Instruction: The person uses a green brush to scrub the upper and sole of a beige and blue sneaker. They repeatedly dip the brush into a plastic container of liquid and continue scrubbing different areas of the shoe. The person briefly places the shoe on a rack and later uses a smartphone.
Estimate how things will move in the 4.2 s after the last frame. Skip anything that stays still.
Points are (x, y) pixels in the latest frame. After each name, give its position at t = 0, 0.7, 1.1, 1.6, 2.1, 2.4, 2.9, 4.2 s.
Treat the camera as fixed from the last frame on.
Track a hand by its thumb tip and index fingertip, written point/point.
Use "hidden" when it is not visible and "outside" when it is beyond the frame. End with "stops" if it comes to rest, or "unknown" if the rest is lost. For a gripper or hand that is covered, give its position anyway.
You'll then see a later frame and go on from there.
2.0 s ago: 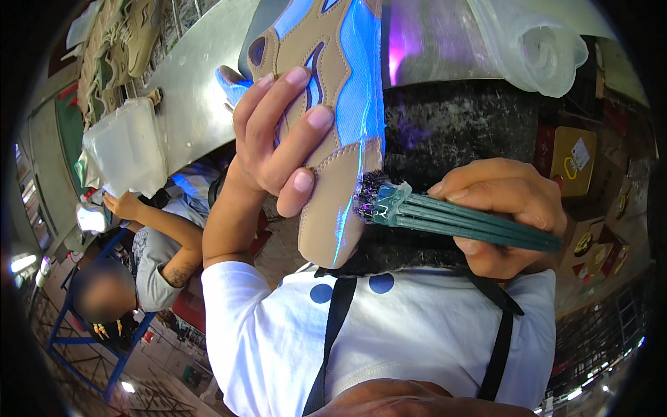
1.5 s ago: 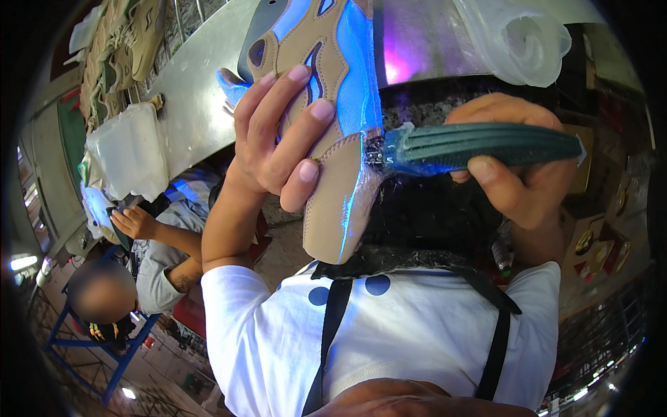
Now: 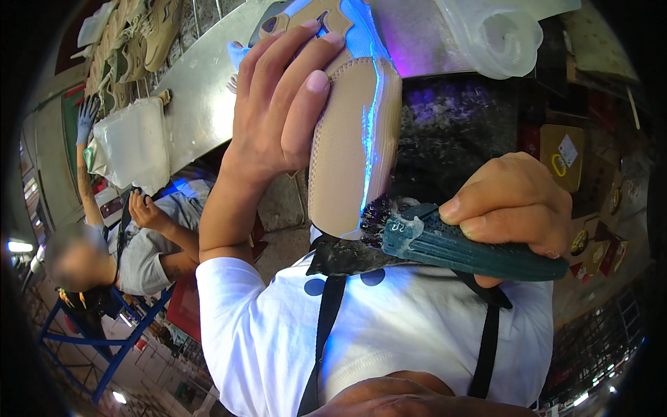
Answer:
green scrub brush: (464, 245) (549, 232) (602, 56) outside hidden outside outside (347, 45)
beige and blue sneaker: (339, 104) (354, 58) (361, 0) outside outside outside (232, 3) (252, 21)
left hand: (337, 93)/(330, 63) (344, 70)/outside (326, 57)/outside (271, 80)/outside (254, 73)/outside (257, 60)/outside (262, 42)/outside (246, 11)/outside
right hand: (466, 283)/(471, 220) (517, 241)/(569, 168) unknown

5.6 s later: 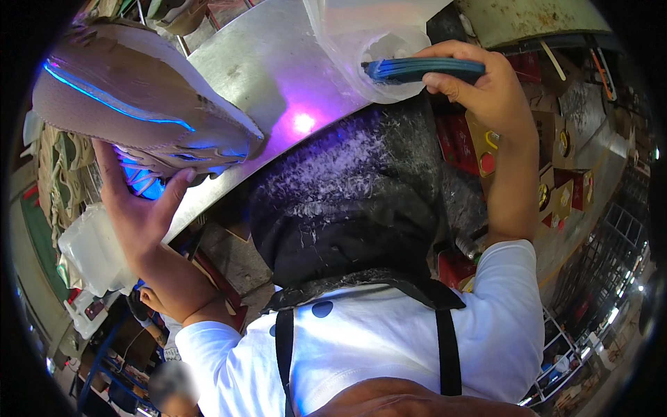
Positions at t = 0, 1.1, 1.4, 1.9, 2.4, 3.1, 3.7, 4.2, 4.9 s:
green scrub brush: (422, 70) (368, 113) (354, 183) (348, 222) (347, 218) (341, 231) (349, 196) (336, 173) (263, 254)
beige and blue sneaker: (146, 104) (244, 177) (235, 183) (233, 188) (220, 199) (226, 196) (214, 173) (180, 173) (213, 219)
left hand: (187, 172)/(104, 123) (202, 211)/(194, 107) (199, 215)/(182, 112) (192, 200)/(174, 109) (183, 197)/(170, 113) (166, 183)/(167, 120) (146, 166)/(168, 127) (148, 204)/(202, 179) (219, 241)/(270, 233)
right hand: (426, 79)/(418, 58) (409, 162)/(368, 101) (375, 207)/(349, 154) (364, 240)/(336, 203) (363, 237)/(328, 204) (363, 261)/(326, 201) (377, 210)/(316, 174) (378, 137)/(224, 71) (364, 204)/(403, 355)

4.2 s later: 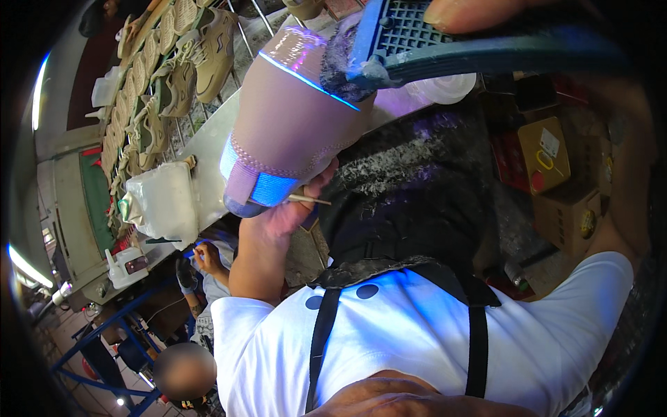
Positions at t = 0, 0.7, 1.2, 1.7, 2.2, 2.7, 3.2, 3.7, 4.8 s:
green scrub brush: (469, 47) (432, 86) (422, 112) (455, 84) (389, 89) (413, 120) (435, 160) outside outside
beige and blue sneaker: (297, 120) (321, 161) (327, 166) (312, 188) (300, 148) (306, 151) (301, 146) (180, 99) (274, 7)
left hand: (259, 140)/(315, 130) (320, 182)/(369, 182) (330, 177)/(378, 182) (286, 168)/(333, 139) (248, 143)/(244, 94) (250, 142)/(245, 95) (248, 140)/(247, 95) (184, 134)/(151, 107) outside
right hand: (479, 45)/(453, 6) (475, 76)/(498, 44) (472, 113)/(472, 87) (485, 95)/(458, 69) (409, 93)/(385, 61) (428, 139)/(396, 104) (446, 173)/(423, 136) outside outside

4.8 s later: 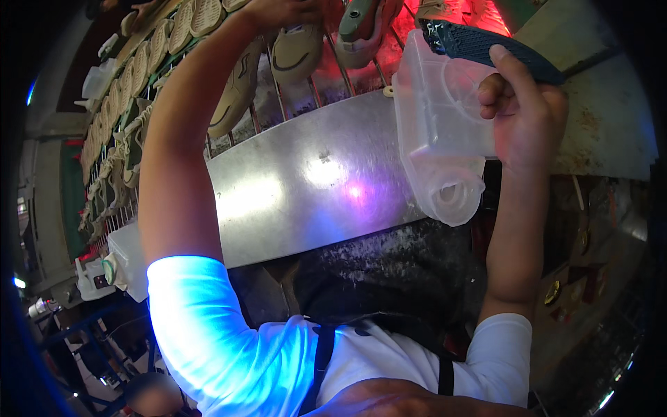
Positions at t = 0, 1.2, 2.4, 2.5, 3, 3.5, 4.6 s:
green scrub brush: (490, 50) (484, 47) (499, 57) (497, 59) (497, 56) (493, 56) (499, 67)
beige and blue sneaker: (296, 47) (310, 42) (318, 37) stops
left hand: (303, 17)/(322, 15) (312, 20)/outside (308, 118)/(309, 103) (300, 115)/(301, 101) (307, 120)/(313, 109) (308, 121)/(312, 112) (311, 126)/(315, 116)
right hand: (498, 48)/(493, 62) (494, 49)/(489, 53) (535, 43)/(516, 55) (533, 43)/(516, 56) (531, 42)/(518, 52) (531, 42)/(520, 56) (538, 34)/(528, 60)

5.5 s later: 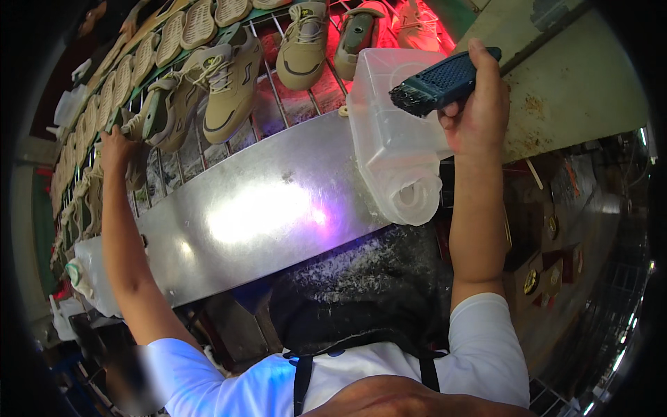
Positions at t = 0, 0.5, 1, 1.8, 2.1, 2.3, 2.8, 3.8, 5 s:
green scrub brush: (443, 83) (440, 80) (444, 80) (449, 193) (445, 201) (431, 203) (411, 186) (422, 196) (431, 201)
beige and blue sneaker: (135, 151) (137, 153) (135, 150) (199, 215) (208, 214) (210, 202) (213, 201) (238, 165) (222, 229)
left hand: (135, 141)/(117, 129) (139, 122)/(140, 116) (136, 120)/(128, 97) (248, 234)/(212, 197) (248, 246)/(204, 200) (253, 228)/(212, 200) (251, 230)/(210, 195) (272, 193)/(234, 144) (266, 241)/(241, 189)
right hand: (478, 40)/(461, 66) (476, 41)/(461, 68) (472, 44)/(461, 66) (452, 189)/(445, 173) (442, 204)/(438, 191) (432, 209)/(426, 195) (427, 210)/(413, 205) (415, 195)/(424, 184) (452, 194)/(443, 191)

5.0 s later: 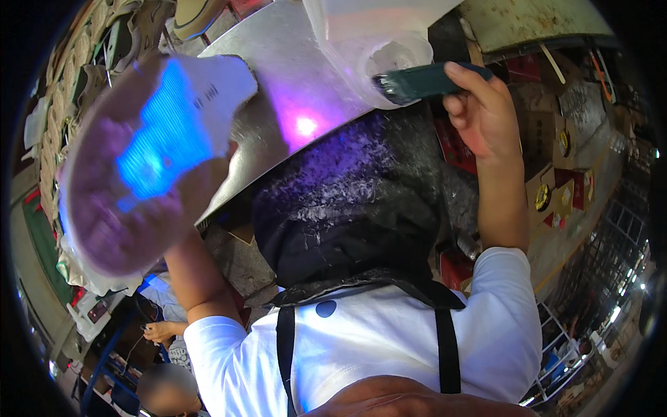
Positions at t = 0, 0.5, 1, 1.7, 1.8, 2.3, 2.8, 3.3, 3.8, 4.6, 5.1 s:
green scrub brush: (430, 81) (298, 117) (319, 179) (300, 141) (300, 133) (296, 108) (298, 94) (306, 123) (323, 185) (336, 237) (353, 263)
beige and blue sneaker: (156, 156) (238, 191) (233, 188) (228, 187) (230, 187) (229, 179) (231, 180) (232, 180) (230, 183) (234, 194) (243, 206)
left hand: (214, 156)/(179, 104) (252, 255)/(226, 225) (251, 243)/(222, 246) (245, 249)/(222, 261) (244, 251)/(225, 261) (239, 271)/(231, 215) (246, 276)/(238, 219) (233, 270)/(230, 207) (232, 268)/(226, 201) (237, 250)/(231, 186) (244, 214)/(232, 194)
right hand: (459, 71)/(446, 70) (347, 115)/(311, 119) (336, 183)/(314, 169) (309, 152)/(294, 134) (307, 142)/(294, 124) (289, 121)/(287, 96) (282, 107)/(289, 84) (310, 135)/(300, 116) (322, 198)/(315, 178) (340, 240)/(326, 208) (360, 264)/(350, 239)

